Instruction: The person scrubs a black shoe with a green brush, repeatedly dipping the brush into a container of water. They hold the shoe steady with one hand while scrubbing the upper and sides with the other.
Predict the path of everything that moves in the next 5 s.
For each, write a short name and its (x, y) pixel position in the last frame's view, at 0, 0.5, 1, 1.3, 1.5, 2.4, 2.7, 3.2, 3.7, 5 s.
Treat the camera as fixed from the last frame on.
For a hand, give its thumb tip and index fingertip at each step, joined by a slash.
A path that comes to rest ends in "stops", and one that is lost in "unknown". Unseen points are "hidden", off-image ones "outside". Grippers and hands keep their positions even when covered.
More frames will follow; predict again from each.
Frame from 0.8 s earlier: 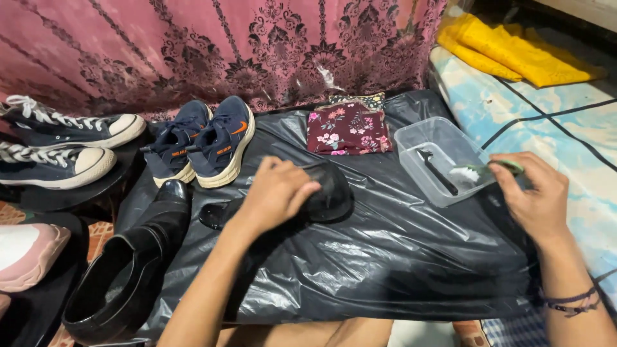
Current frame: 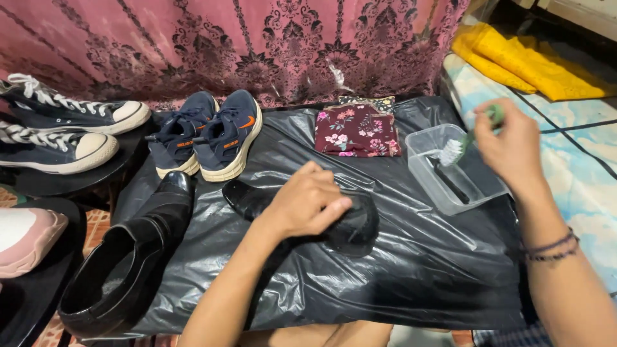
black leather slip-on shoe: (307, 214) (299, 221) (298, 221) (298, 222) (298, 222) (298, 223) (298, 224) (296, 224) (296, 226) (304, 202)
green brush with white bristles: (469, 138) (439, 127) (448, 131) (444, 129) (443, 130) (444, 133) (446, 133) (471, 117) (499, 99) (394, 243)
left hand: (351, 202)/(325, 213) (307, 181)/(321, 201) (306, 181)/(320, 199) (306, 181)/(319, 199) (310, 180)/(321, 194) (311, 181)/(323, 184) (312, 181)/(323, 187) (339, 223)/(321, 211) (360, 265)/(318, 249) (366, 192)/(342, 170)
right hand: (483, 118)/(476, 114) (445, 101)/(437, 108) (448, 106)/(439, 116) (448, 103)/(438, 111) (449, 106)/(438, 110) (447, 105)/(438, 112) (449, 107)/(440, 114) (494, 89)/(479, 94) (557, 87)/(534, 91) (396, 262)/(391, 230)

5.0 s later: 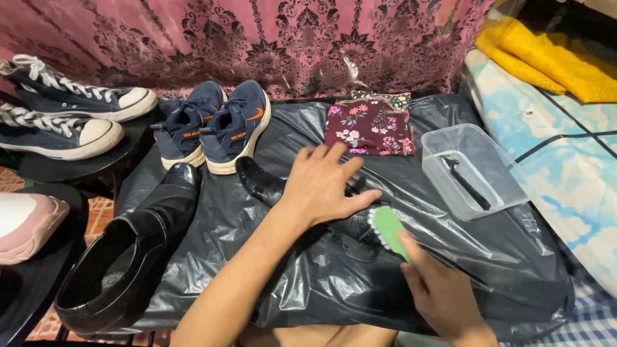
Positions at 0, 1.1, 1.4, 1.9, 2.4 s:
green brush with white bristles: (405, 249) (388, 252) (384, 252) (360, 263) (349, 283)
left hand: (380, 195)/(354, 170) (334, 168)/(297, 186) (326, 163)/(314, 194) (331, 168)/(315, 197) (329, 164)/(309, 194)
right hand: (406, 269)/(403, 236) (388, 261)/(386, 241) (388, 269)/(383, 247) (366, 275)/(352, 252) (379, 292)/(341, 274)

